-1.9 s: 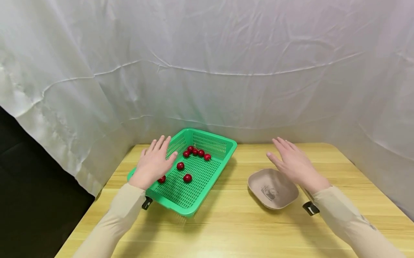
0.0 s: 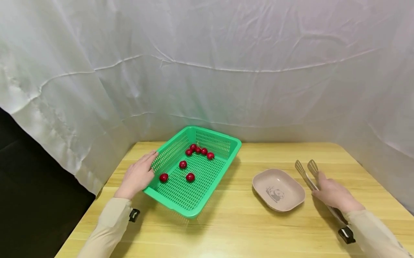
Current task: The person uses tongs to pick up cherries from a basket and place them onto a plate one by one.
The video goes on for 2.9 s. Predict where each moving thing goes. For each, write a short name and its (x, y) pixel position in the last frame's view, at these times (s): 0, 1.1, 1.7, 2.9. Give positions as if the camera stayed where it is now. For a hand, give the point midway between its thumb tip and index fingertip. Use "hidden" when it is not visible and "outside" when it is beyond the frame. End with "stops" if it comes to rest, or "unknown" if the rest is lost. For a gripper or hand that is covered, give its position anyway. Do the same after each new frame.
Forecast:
metal tongs: (320, 191) (265, 155) (227, 159) (213, 164)
right hand: (317, 182) (259, 151) (224, 158) (211, 168)

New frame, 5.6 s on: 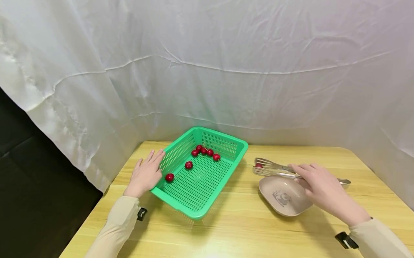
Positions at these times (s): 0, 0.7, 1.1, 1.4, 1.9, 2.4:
metal tongs: (300, 175) (305, 186) (304, 185) (297, 176) (268, 163) (237, 162)
red cherry: (259, 166) (266, 179) (291, 192) (291, 192) hidden hidden
right hand: (293, 173) (297, 184) (296, 182) (291, 174) (263, 161) (233, 160)

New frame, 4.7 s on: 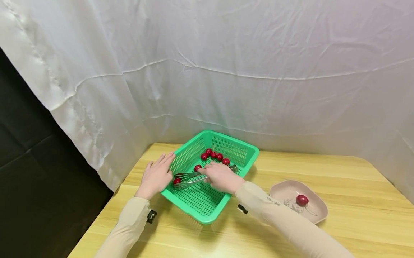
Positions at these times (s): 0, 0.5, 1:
red cherry: (177, 183) (177, 182) (182, 175)
right hand: (203, 177) (202, 176) (208, 170)

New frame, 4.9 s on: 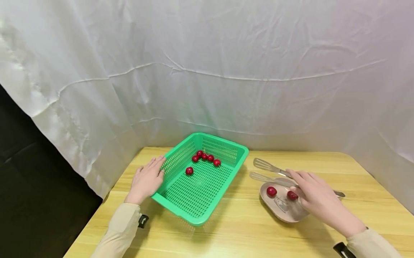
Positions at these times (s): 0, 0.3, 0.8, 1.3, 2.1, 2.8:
metal tongs: (297, 182) (286, 176) (262, 165) (253, 157) (248, 155) (236, 154)
right hand: (290, 179) (278, 174) (257, 165) (250, 161) (247, 160) (237, 160)

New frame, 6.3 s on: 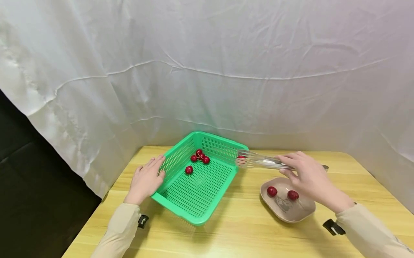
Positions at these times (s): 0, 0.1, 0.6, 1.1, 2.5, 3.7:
metal tongs: (281, 164) (287, 166) (305, 185) (309, 192) (279, 170) (221, 158)
red cherry: (241, 160) (247, 161) (264, 178) (268, 186) (275, 199) hidden
right hand: (279, 164) (284, 166) (301, 184) (305, 192) (275, 169) (220, 158)

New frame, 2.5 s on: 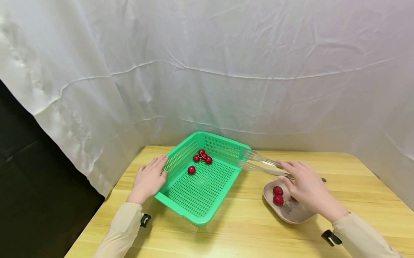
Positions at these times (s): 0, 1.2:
metal tongs: (282, 171) (224, 159)
right hand: (278, 170) (222, 158)

